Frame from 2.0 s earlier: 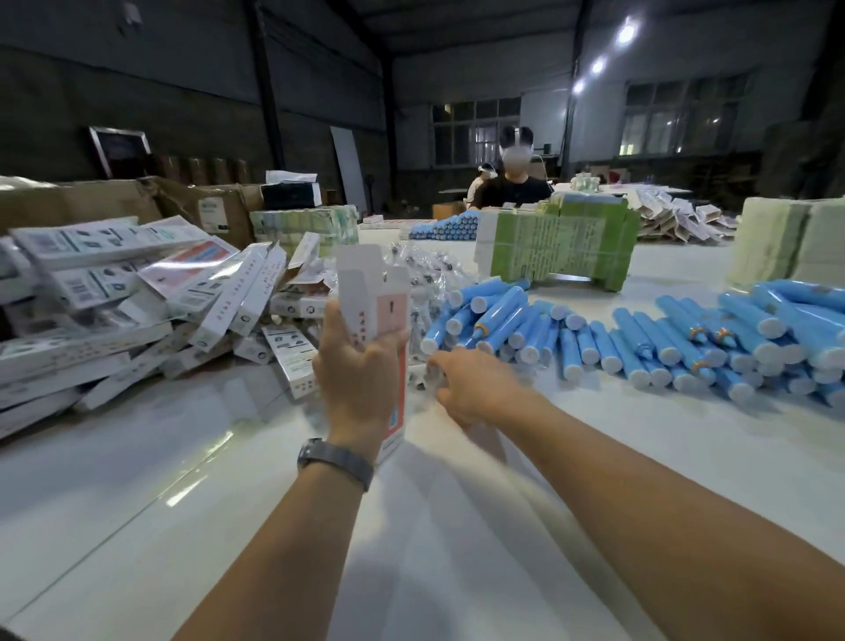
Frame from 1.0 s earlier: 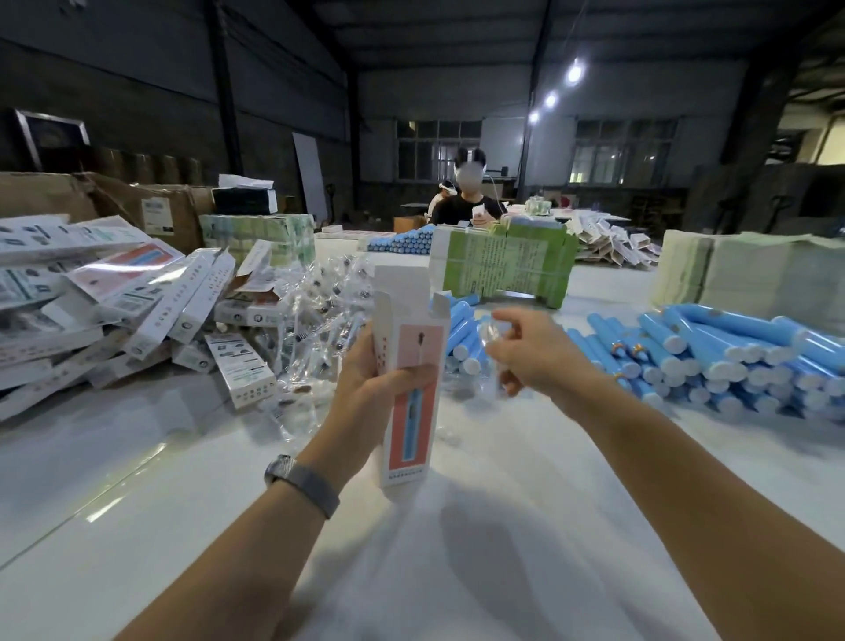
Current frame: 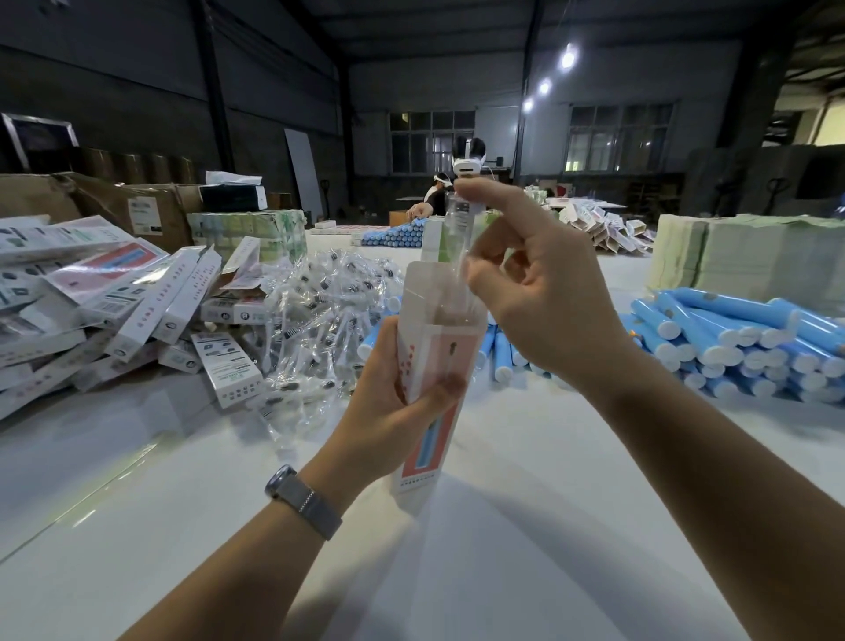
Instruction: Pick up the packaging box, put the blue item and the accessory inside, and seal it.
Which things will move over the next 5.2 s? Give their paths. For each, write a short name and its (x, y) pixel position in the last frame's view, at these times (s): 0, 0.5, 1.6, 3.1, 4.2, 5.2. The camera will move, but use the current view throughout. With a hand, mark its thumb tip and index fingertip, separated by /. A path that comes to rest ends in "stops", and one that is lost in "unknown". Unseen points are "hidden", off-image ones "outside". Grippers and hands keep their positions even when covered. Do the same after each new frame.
white and pink toothbrush box: (436, 386) (430, 393) (434, 392) (438, 411) stops
brush head in clear wrapper: (461, 238) (437, 272) hidden hidden hidden hidden
left hand: (461, 376)/(440, 335) (460, 375)/(438, 343) (423, 337)/(411, 283) (428, 340)/(439, 295) (437, 344)/(447, 296) (428, 340)/(422, 319)
right hand: (472, 261)/(455, 187) (436, 287)/(422, 251) (435, 324)/(459, 285) (447, 313)/(439, 316) (461, 308)/(453, 305) (442, 323)/(432, 310)

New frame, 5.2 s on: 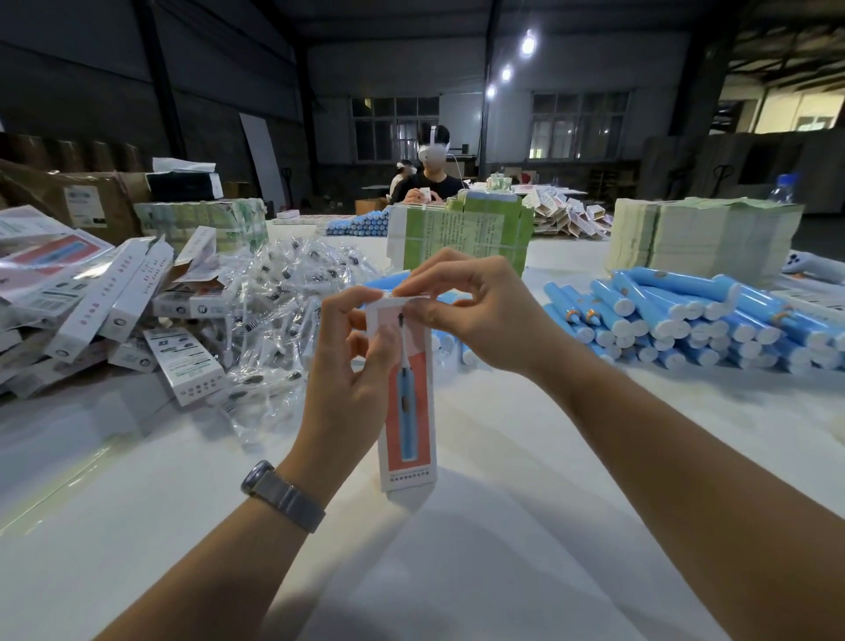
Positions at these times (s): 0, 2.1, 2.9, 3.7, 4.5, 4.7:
white and pink toothbrush box: (184, 363) (184, 363) (248, 259) (388, 351) (382, 365) (383, 365)
left hand: (391, 323)/(384, 302) (327, 341)/(337, 340) (289, 327)/(284, 294) (432, 359)/(390, 308) (400, 375)/(413, 330) (402, 374)/(414, 331)
right hand: (405, 306)/(395, 293) (340, 331)/(327, 320) (367, 299)/(373, 276) (410, 370)/(393, 355) (469, 352)/(472, 367) (449, 351)/(453, 342)

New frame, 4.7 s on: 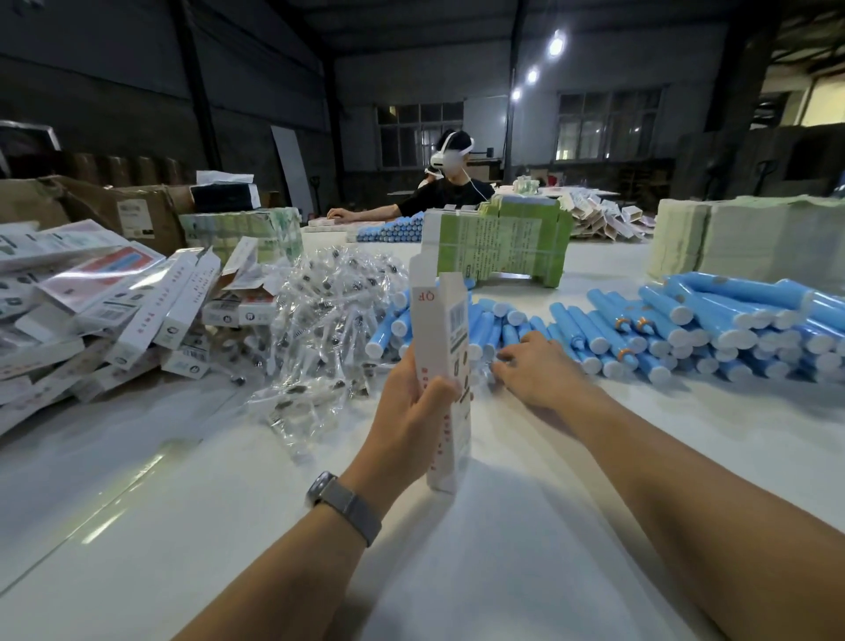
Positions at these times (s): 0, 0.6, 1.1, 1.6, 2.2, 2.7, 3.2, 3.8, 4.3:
white and pink toothbrush box: (442, 379) (444, 389) (445, 391) (443, 393) (423, 393) (391, 381) (400, 379) (418, 391) (419, 392)
brush head in clear wrapper: hidden hidden hidden hidden hidden (464, 429) (470, 252) (422, 258) hidden
blue electric toothbrush handle: (511, 338) (516, 357) (510, 192) (464, 227) hidden hidden hidden hidden hidden
left hand: (457, 387)/(466, 342) (474, 381)/(468, 346) (463, 364)/(467, 340) (459, 351)/(470, 340) (424, 351)/(438, 316) (387, 347)/(392, 339) (401, 352)/(413, 321) (424, 355)/(424, 317) (420, 347)/(387, 296)
right hand: (493, 360)/(496, 351) (523, 375)/(529, 357) (503, 196)/(516, 154) (434, 278)/(462, 184) (438, 285)/(438, 259) (439, 380)/(426, 385) (465, 284)/(470, 211) (398, 293)/(413, 238) (425, 305)/(418, 286)

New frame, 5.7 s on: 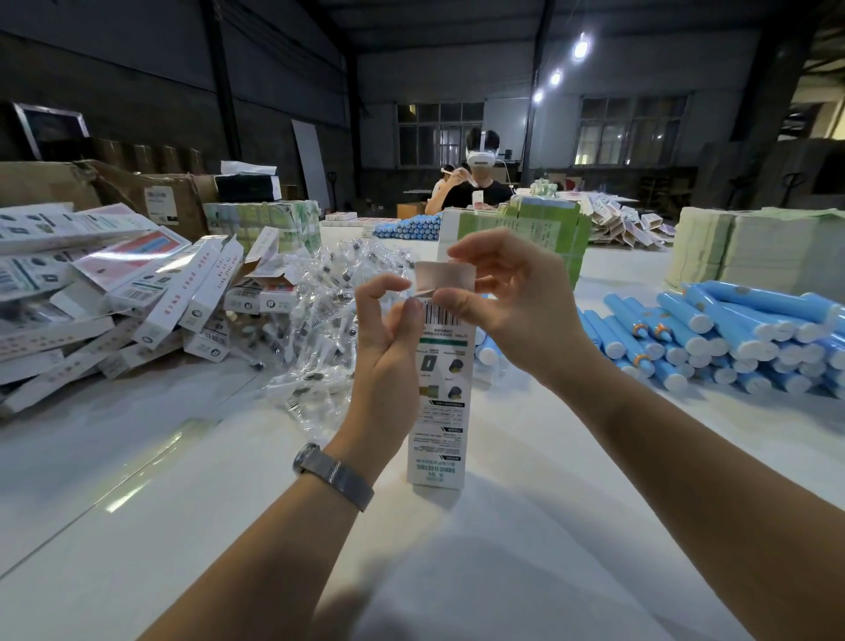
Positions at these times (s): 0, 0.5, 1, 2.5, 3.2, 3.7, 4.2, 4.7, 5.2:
white and pink toothbrush box: (441, 386) (441, 391) (441, 391) (444, 392) (488, 381) outside outside hidden hidden
left hand: (415, 302)/(414, 287) (413, 304)/(429, 296) (436, 312)/(427, 289) (485, 353)/(431, 301) (475, 366)/(458, 285) unknown
right hand: (429, 296)/(453, 241) (433, 305)/(437, 282) (436, 310)/(436, 297) (459, 303)/(444, 300) (467, 343)/(462, 278) outside outside (379, 291)/(368, 287) (355, 324)/(342, 312)

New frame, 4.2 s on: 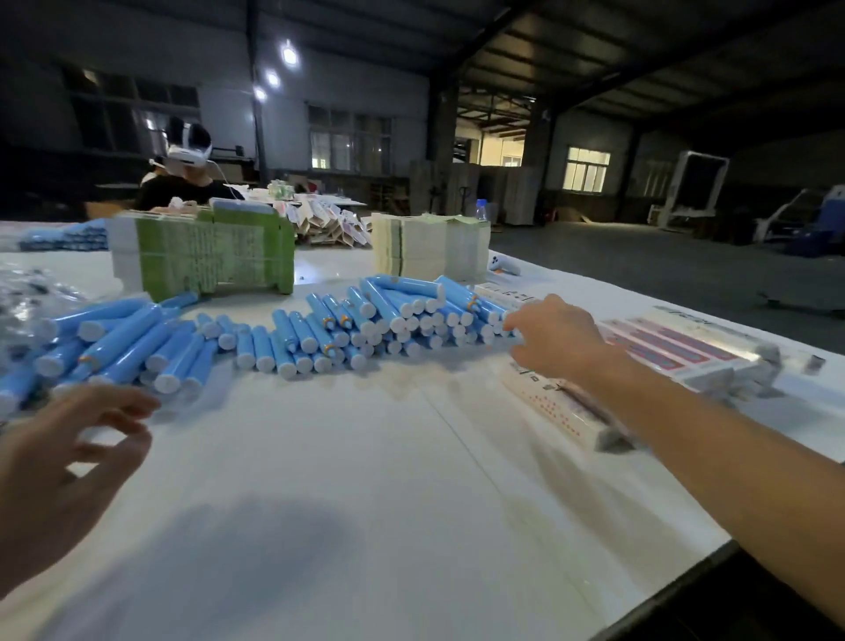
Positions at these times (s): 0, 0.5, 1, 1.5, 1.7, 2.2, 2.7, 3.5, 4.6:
white and pink toothbrush box: outside outside outside outside outside (45, 406) outside outside outside
blue electric toothbrush handle: hidden hidden hidden hidden hidden hidden hidden (182, 347) (62, 215)
left hand: (158, 445)/(165, 409) (59, 431)/(89, 424) outside outside outside (150, 450)/(144, 406) (115, 389)/(73, 360) (132, 411)/(34, 369) (113, 402)/(21, 387)
right hand: (518, 339)/(505, 331) outside outside outside outside (112, 385)/(146, 336) (120, 372)/(92, 367) (169, 367)/(178, 360) outside/(49, 199)

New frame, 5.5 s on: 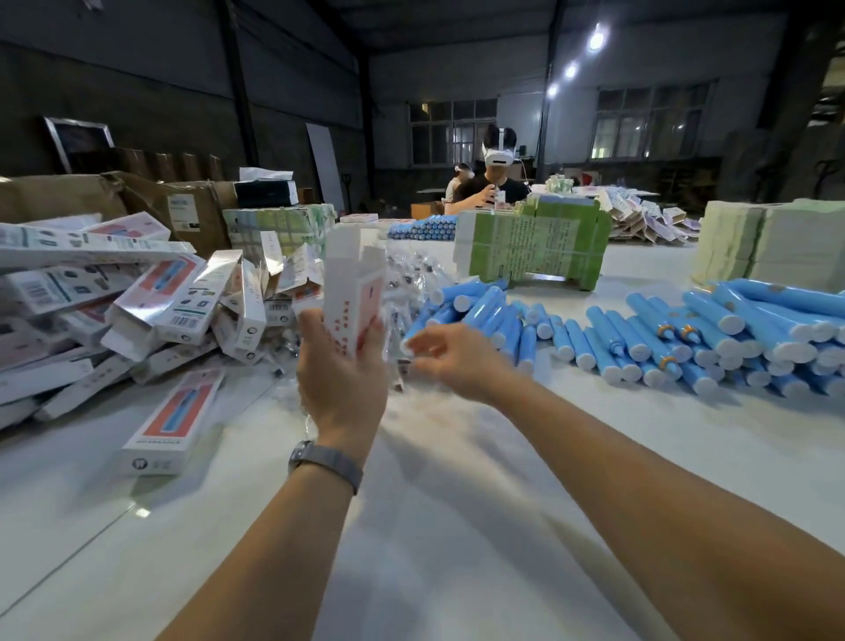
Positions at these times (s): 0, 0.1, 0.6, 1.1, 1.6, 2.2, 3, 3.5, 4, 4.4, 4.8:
white and pink toothbrush box: (355, 324) (347, 320) (345, 314) (442, 327) (443, 339) (449, 341) (467, 351) (468, 348) (486, 361) (505, 382) (485, 390)
brush head in clear wrapper: hidden hidden (401, 361) (497, 230) (510, 275) (489, 287) (514, 310) hidden hidden hidden hidden
left hand: (376, 316)/(331, 324) (368, 316)/(323, 320) (377, 311)/(333, 320) (463, 350)/(429, 345) (467, 359)/(423, 349) (472, 362)/(427, 352) (485, 370)/(456, 354) (492, 363)/(453, 352) (498, 342)/(454, 293) (512, 353)/(493, 293) (481, 346)/(467, 306)
right hand: (414, 365)/(408, 346) (386, 391)/(378, 362) (413, 354)/(399, 343) (541, 215)/(544, 182) (539, 253)/(544, 207) (508, 254)/(525, 235) (522, 283)/(517, 260) (460, 293)/(484, 244) (471, 289)/(479, 260) (494, 296)/(493, 269) (506, 301)/(521, 260)

